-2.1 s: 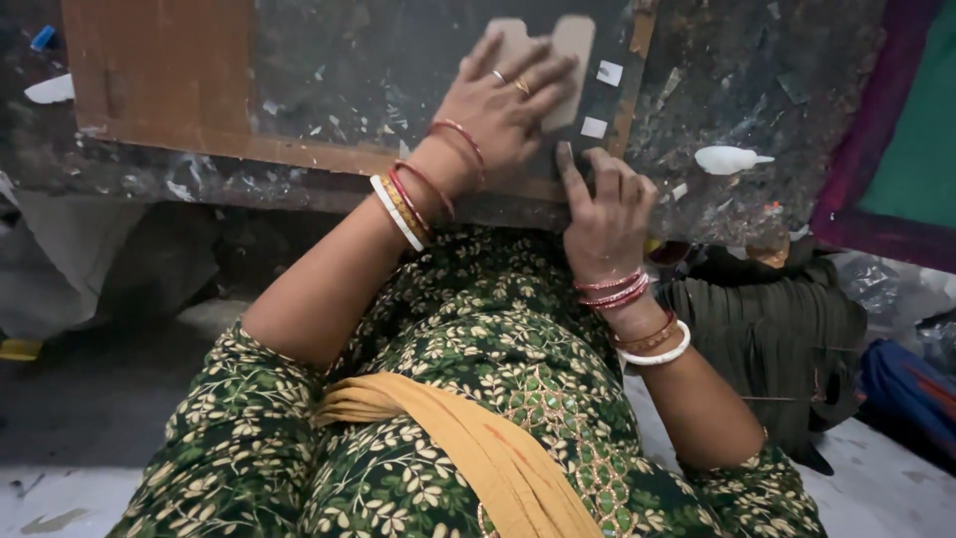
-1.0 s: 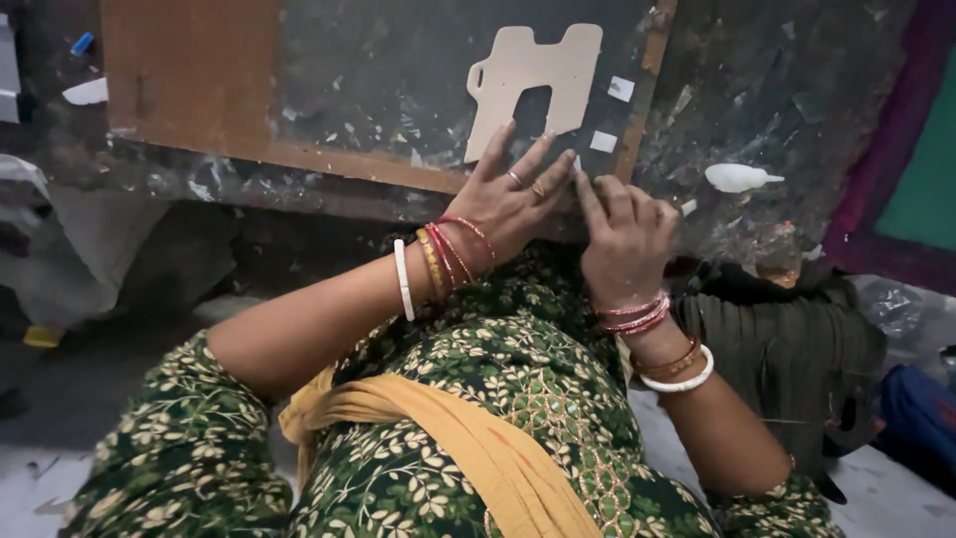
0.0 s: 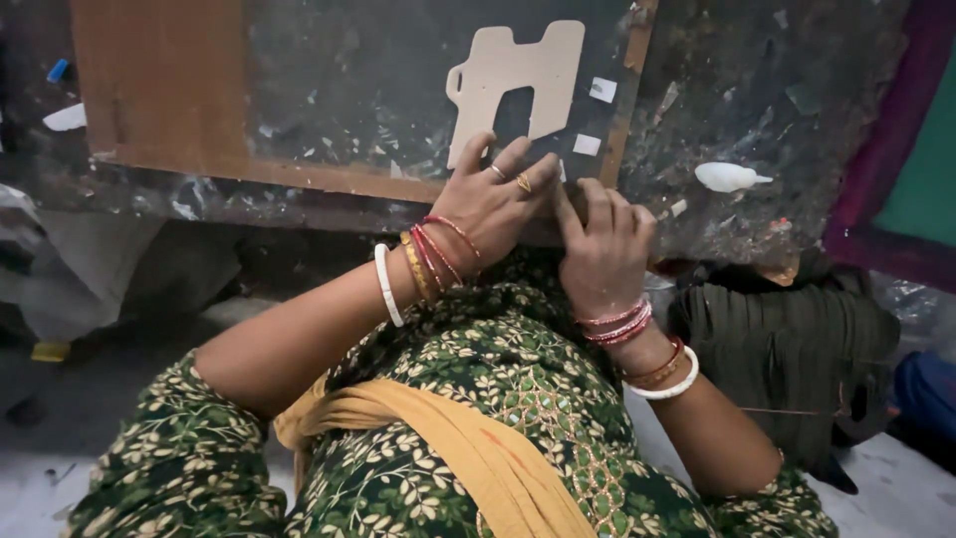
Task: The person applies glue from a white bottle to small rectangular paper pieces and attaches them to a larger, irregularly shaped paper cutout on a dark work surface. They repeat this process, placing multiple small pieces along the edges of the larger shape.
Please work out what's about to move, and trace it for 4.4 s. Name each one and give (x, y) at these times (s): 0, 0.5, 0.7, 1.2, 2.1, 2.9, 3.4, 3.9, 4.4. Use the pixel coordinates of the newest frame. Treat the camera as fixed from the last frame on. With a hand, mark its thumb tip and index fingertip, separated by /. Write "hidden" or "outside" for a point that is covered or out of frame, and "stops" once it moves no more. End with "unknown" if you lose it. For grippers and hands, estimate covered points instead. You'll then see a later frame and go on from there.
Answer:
small white paper piece: (562, 170) (556, 152) (563, 158) (558, 162) (549, 167) (553, 152) stops
white glue bottle: (726, 176) (726, 176) (726, 176) (726, 176) (726, 176) (726, 176) (656, 181) (592, 182) (586, 181)
left hand: (527, 207)/(548, 181) (533, 159)/(558, 141) (557, 174)/(565, 153) (555, 184)/(561, 177) (529, 212)/(548, 171) (505, 198)/(526, 165) (490, 253)/(502, 238) stops
right hand: (577, 224)/(559, 182) (612, 194)/(598, 142) (614, 194)/(601, 172) (612, 217)/(601, 195) (576, 192)/(560, 160) (662, 204)/(695, 201) (651, 188)/(658, 152) (614, 196)/(607, 163) (613, 195)/(603, 163)

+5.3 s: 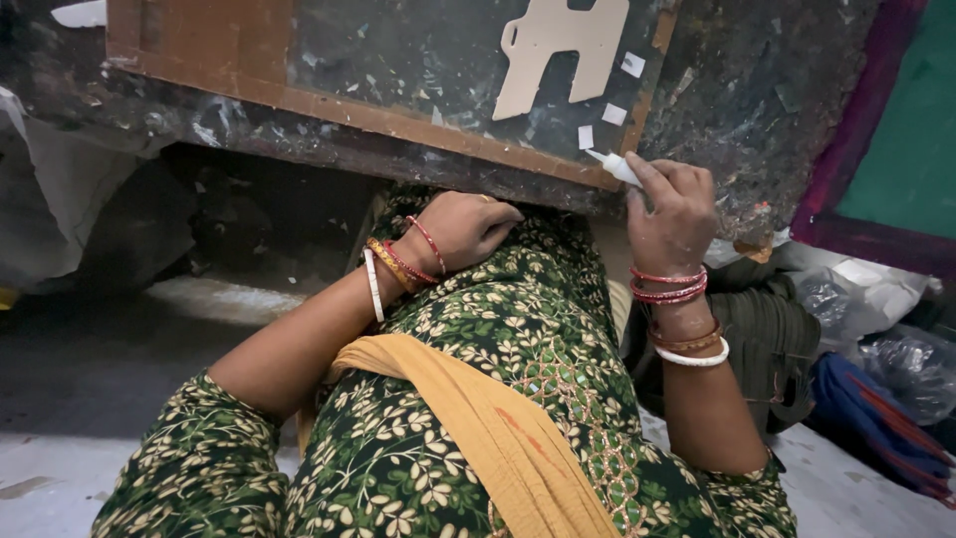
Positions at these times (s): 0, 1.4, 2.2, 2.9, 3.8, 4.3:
white glue bottle: (620, 169) (619, 169) (608, 147) (609, 150) (615, 147) (745, 280)
right hand: (633, 192)/(631, 156) (632, 189)/(630, 156) (598, 156)/(609, 127) (601, 156)/(611, 128) (602, 155)/(619, 130) (737, 283)/(752, 266)

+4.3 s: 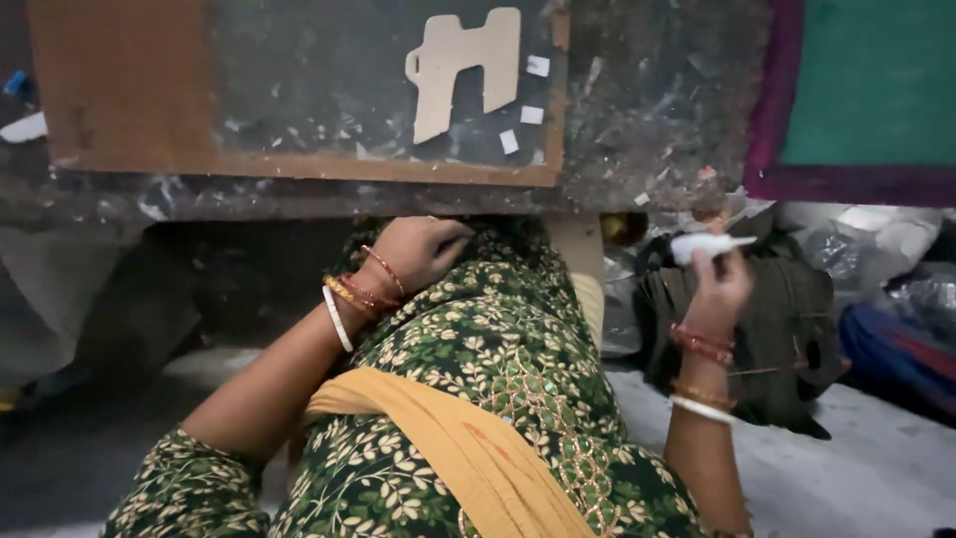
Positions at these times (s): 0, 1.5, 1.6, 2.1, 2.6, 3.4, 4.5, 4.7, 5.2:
white glue bottle: (704, 247) (552, 240) (550, 239) (536, 234) (518, 238) (532, 240) hidden hidden hidden
small blue cap: (15, 84) (15, 84) (15, 84) (198, 113) (375, 141) (499, 198) hidden hidden hidden
left hand: (464, 247)/(467, 237) (422, 274)/(417, 265) (353, 252)/(331, 260) (1, 74)/outside (366, 143)/(369, 122) (479, 194)/(491, 174) (492, 224)/(487, 217) (478, 149)/(476, 141) (500, 123)/(516, 102)
right hand: (701, 251)/(711, 232) (557, 253)/(558, 228) (555, 252)/(555, 230) (542, 246)/(543, 221) (521, 250)/(519, 222) (535, 258)/(538, 221) (630, 255)/(661, 249) (647, 274)/(671, 262) (600, 263)/(603, 256)

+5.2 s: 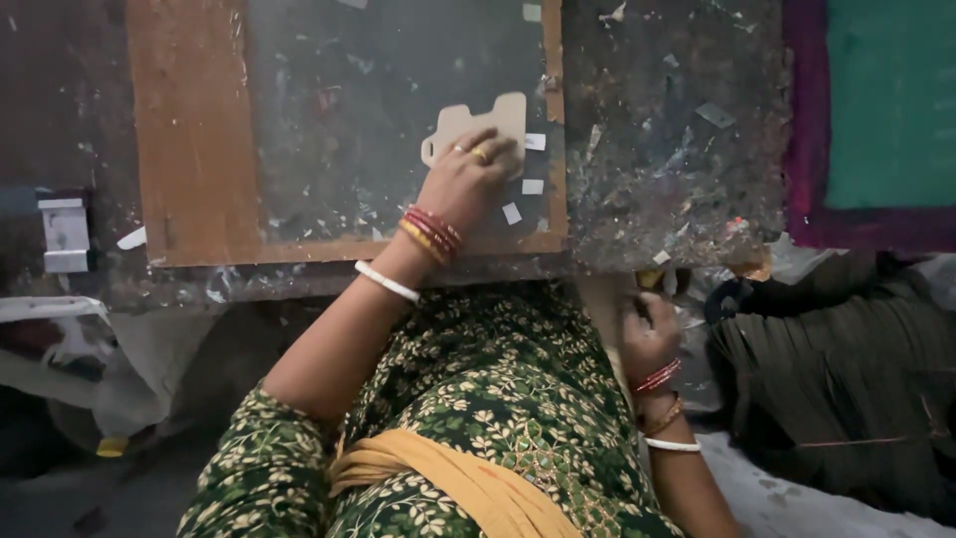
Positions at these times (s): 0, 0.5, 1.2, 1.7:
beige cardboard cutout: (475, 131) (479, 151) stops
green printing screen with purple-edged wooden frame: (881, 120) (881, 120) (881, 120) (744, 95)
left hand: (506, 185)/(518, 164) (522, 235)/(522, 188) (458, 301)/(475, 286) (415, 272)/(428, 255)
right hand: (631, 302)/(633, 294) (628, 299)/(630, 289) (915, 257)/(928, 245) (777, 228)/(797, 207)

